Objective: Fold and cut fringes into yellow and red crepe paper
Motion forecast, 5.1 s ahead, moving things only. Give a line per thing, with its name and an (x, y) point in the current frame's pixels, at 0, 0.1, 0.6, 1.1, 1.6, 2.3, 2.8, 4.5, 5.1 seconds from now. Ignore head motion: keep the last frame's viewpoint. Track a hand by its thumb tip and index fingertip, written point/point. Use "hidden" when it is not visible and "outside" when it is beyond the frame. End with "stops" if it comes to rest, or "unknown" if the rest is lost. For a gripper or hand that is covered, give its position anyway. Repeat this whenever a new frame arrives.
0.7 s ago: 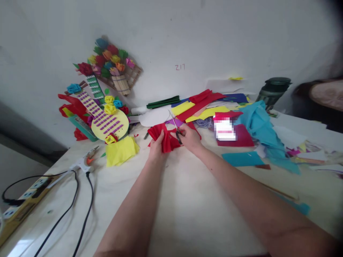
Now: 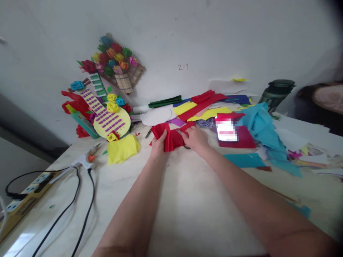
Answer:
red crepe paper stack: (168, 137) (168, 137) (168, 137) (171, 135) (173, 133) (173, 133) (171, 134) (161, 137) (165, 142)
left hand: (167, 131)/(166, 130) (168, 132)/(167, 130) (171, 132)/(170, 131) (171, 133)/(169, 130) (166, 133)/(165, 135) (164, 131)/(164, 134) (160, 131)/(160, 132) (156, 135)/(153, 138) (157, 139)/(152, 140)
right hand: (183, 134)/(185, 136) (178, 132)/(179, 135) (176, 135)/(176, 139) (180, 132)/(180, 136) (189, 127)/(188, 130) (190, 127)/(189, 130) (186, 129)/(185, 133) (193, 128)/(193, 128) (193, 129)/(193, 128)

